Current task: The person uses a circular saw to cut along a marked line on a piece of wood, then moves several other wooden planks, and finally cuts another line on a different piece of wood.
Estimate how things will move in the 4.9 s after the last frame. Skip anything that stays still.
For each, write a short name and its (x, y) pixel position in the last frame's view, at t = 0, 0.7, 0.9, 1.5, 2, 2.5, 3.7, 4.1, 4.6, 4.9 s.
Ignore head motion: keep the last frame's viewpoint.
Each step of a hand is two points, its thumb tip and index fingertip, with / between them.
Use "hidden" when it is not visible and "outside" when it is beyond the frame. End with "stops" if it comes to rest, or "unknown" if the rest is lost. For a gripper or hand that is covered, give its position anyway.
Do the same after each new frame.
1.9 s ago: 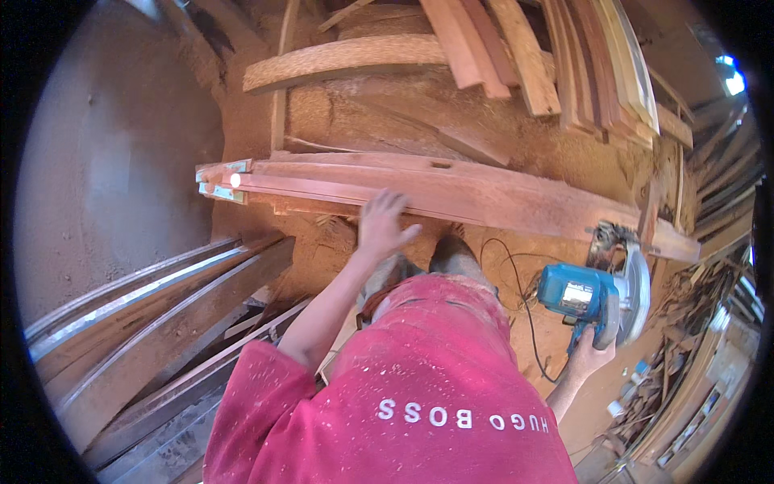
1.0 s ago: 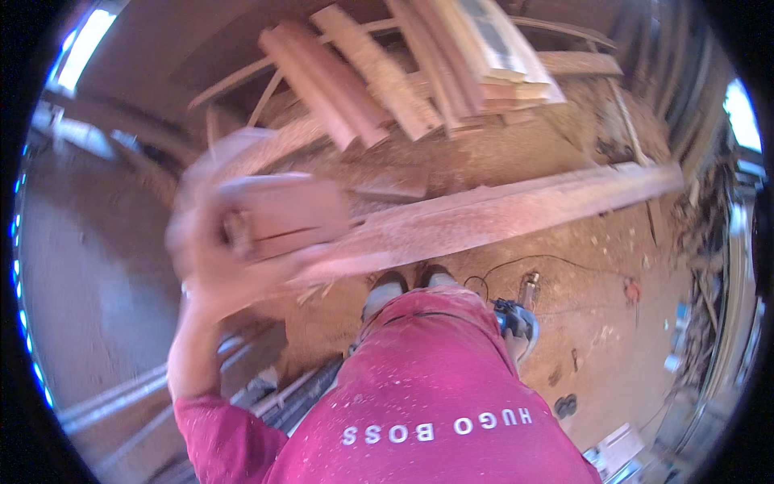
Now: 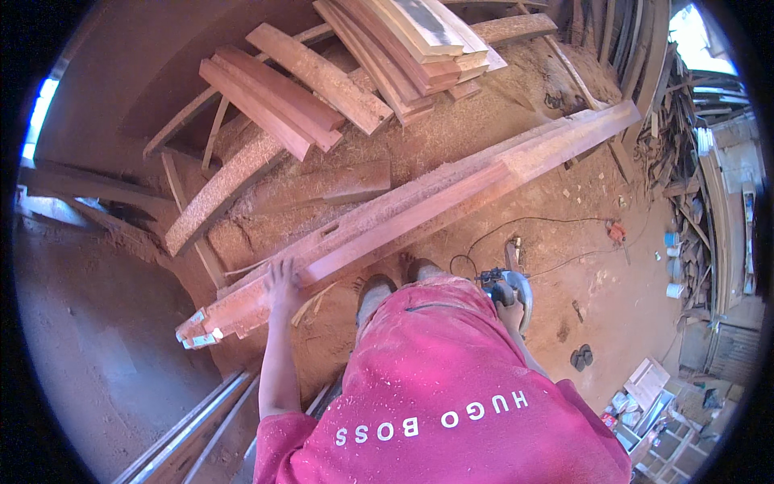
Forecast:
blue circular saw: (505, 290) (542, 283) (545, 275) (459, 225) (417, 225) (400, 255) (398, 256) (392, 259) (381, 266) (376, 269)
reddish wooden plank: (357, 248) (309, 272) (293, 277) (279, 284) (278, 292) stops
left hand: (307, 292)/(290, 261) (301, 274)/(300, 261) (265, 292)/(265, 282) (333, 260)/(317, 237) (325, 280)/(317, 276) (345, 266)/(350, 268) (349, 268)/(348, 269) (343, 271)/(345, 270) (335, 277)/(337, 275) (331, 280)/(333, 278)
right hand: (495, 301)/(505, 298) (541, 291)/(544, 283) (554, 286)/(556, 274) (491, 250)/(484, 229) (451, 248)/(437, 229) (430, 265)/(410, 253) (430, 268)/(414, 257) (423, 272)/(409, 261) (410, 280)/(396, 268) (403, 281)/(390, 272)

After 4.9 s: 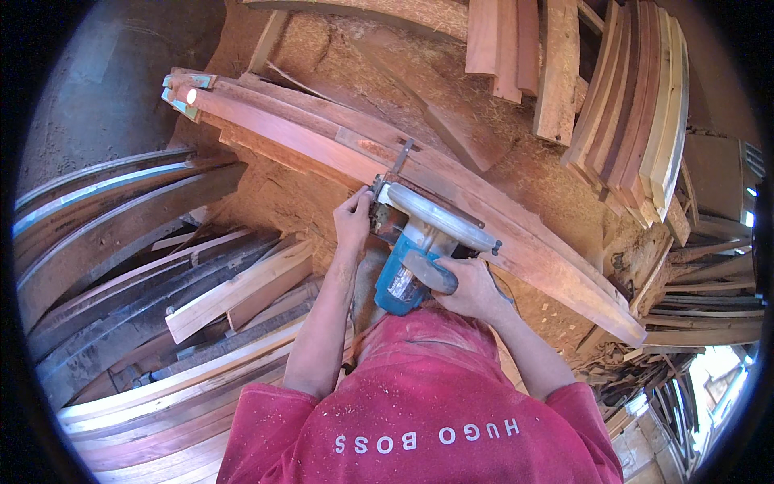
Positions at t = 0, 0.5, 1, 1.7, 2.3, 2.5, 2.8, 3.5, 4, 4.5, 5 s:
blue circular saw: (420, 242) (407, 237) (394, 232) (374, 225) (359, 219) (355, 216) (345, 213) (327, 206) (313, 200) (300, 194) (286, 188)
left hand: (367, 193)/(368, 189) (355, 187)/(357, 184) (343, 182)/(346, 179) (327, 177)/(330, 174) (313, 171)/(316, 169) (309, 170)/(312, 168) (302, 167)/(305, 164) (288, 162)/(292, 160) (277, 158)/(282, 155) (266, 153)/(271, 149) (254, 147)/(260, 144)
right hand: (435, 290)/(435, 270) (417, 286)/(418, 263) (405, 280)/(403, 258) (382, 274)/(382, 250) (363, 266)/(362, 244) (357, 263)/(357, 240) (343, 261)/(347, 238) (322, 252)/(326, 231) (305, 245)/(310, 224) (290, 239)/(296, 218) (275, 232)/(278, 207)

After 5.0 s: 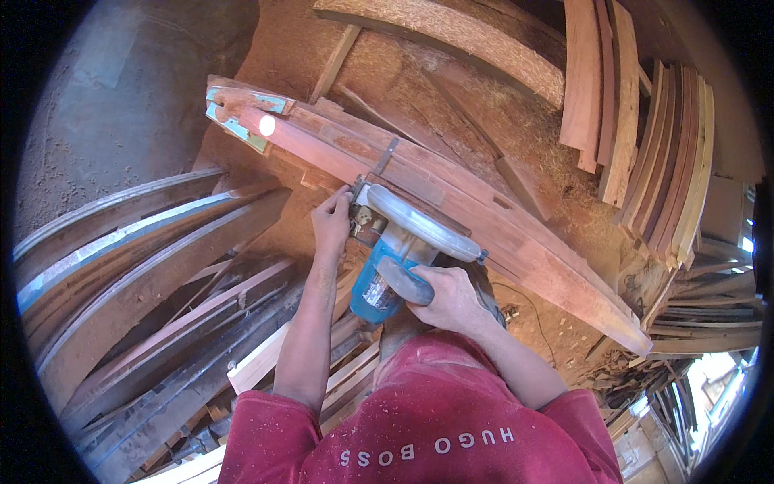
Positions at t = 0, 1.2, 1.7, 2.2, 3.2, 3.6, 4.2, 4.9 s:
blue circular saw: (402, 248) (359, 227) (338, 216) (317, 206) (279, 185) (267, 176) (245, 167) (268, 143)
left hand: (347, 193)/(347, 188) (312, 176)/(315, 171) (293, 167)/(298, 162) (277, 158)/(282, 154) (247, 144)/(254, 139) (237, 140)/(243, 135) (218, 132)/(225, 128) (185, 136)/(183, 128)
right hand: (409, 301)/(410, 275) (364, 280)/(365, 261) (338, 269)/(340, 244) (316, 259)/(316, 229) (266, 229)/(272, 208) (254, 228)/(258, 196) (219, 204)/(224, 179) (254, 225)/(263, 184)

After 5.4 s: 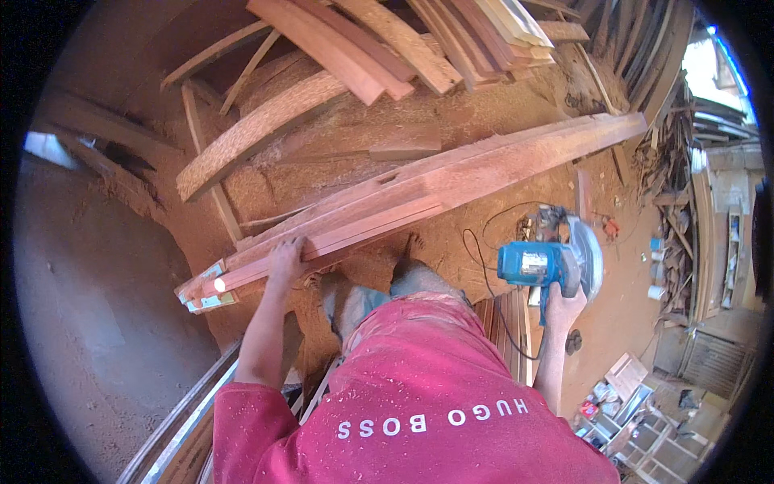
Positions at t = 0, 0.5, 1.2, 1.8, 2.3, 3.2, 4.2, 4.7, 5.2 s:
blue circular saw: (550, 260) (535, 294) (525, 291) (526, 282) (529, 289) (546, 297) (571, 277) (575, 265) (580, 254)
reddish wooden plank: (324, 242) (394, 212) (411, 203) (341, 58) outside (623, 49) hidden hidden hidden
left hand: (306, 262)/(302, 239) (385, 226)/(378, 203) (421, 215)/(424, 180) (321, 51)/(354, 32) outside (635, 62)/(627, 52) (680, 126)/(682, 119) (558, 168)/(556, 163) (538, 187)/(527, 187)
right hand: (553, 285)/(560, 272) (540, 302)/(547, 289) (523, 301)/(535, 289) (527, 290)/(538, 282) (531, 295)/(541, 287) (544, 292)/(543, 302) (573, 266)/(571, 274) (587, 278)/(589, 277) (581, 261)/(580, 255)

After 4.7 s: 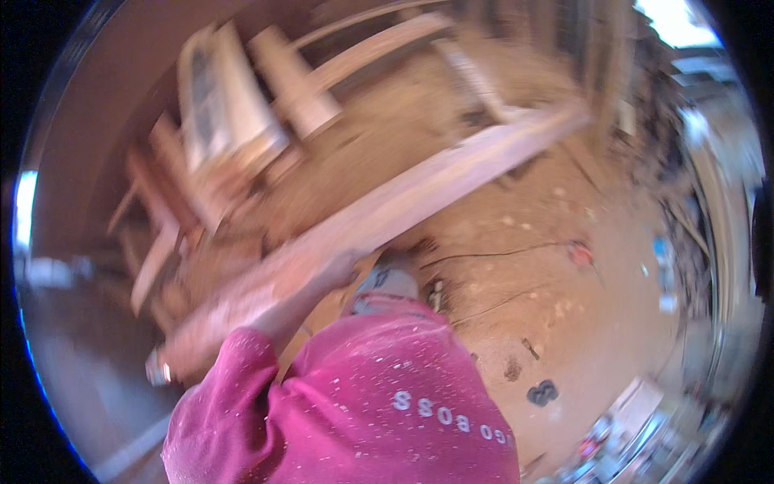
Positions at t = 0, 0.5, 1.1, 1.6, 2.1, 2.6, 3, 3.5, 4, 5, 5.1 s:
blue circular saw: (453, 355) (460, 341) (418, 369) (374, 397) (374, 402) (380, 400) (374, 392) (365, 374) (392, 363) (423, 337) (422, 337)
thick pale wooden plank: (236, 258) (236, 258) (236, 258) (257, 267) (237, 275) (246, 278) (233, 281) (224, 273) (238, 294) (223, 323) (220, 324)
left hand: (365, 260)/(369, 251) (298, 307)/(298, 304) (230, 275)/(226, 267) (235, 253)/(229, 247) (223, 288)/(219, 270) (228, 277)/(226, 259) (224, 273)/(222, 254) (209, 290)/(206, 266) (223, 299)/(229, 268) (234, 334)/(218, 295) (231, 336)/(214, 297)
right hand: (477, 368)/(488, 363) (457, 352)/(466, 340) (414, 378)/(428, 368) (369, 406)/(379, 390) (369, 416)/(379, 397) (375, 417)/(382, 396) (369, 413)/(376, 391) (362, 392)/(368, 370) (384, 369)/(397, 361) (429, 344)/(442, 334) (429, 345)/(443, 335)

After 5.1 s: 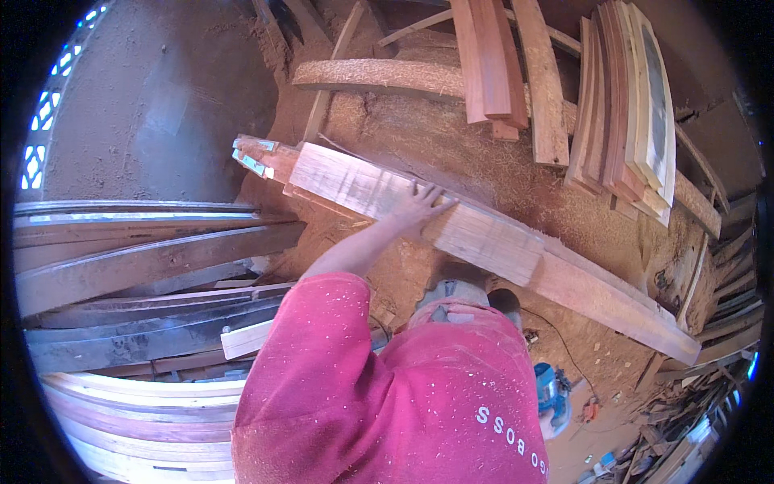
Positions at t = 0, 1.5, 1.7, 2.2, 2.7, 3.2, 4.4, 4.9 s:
blue circular saw: (551, 397) (511, 261) (505, 261) (506, 262) (504, 262) (501, 261) (481, 252) (468, 247)
thick pale wooden plank: (415, 213) (397, 213) stops
left hand: (422, 241)/(457, 198) (474, 245)/(458, 235) (467, 246)/(454, 237) (467, 248)/(456, 241) (466, 248)/(455, 241) (463, 247)/(452, 239) (443, 238)/(432, 230) (431, 234)/(420, 228)
right hand: (554, 409)/(561, 408) (526, 292)/(521, 271) (525, 296)/(518, 275) (525, 297)/(521, 276) (524, 296)/(520, 276) (522, 296)/(517, 275) (496, 287)/(492, 266) (482, 283)/(478, 262)

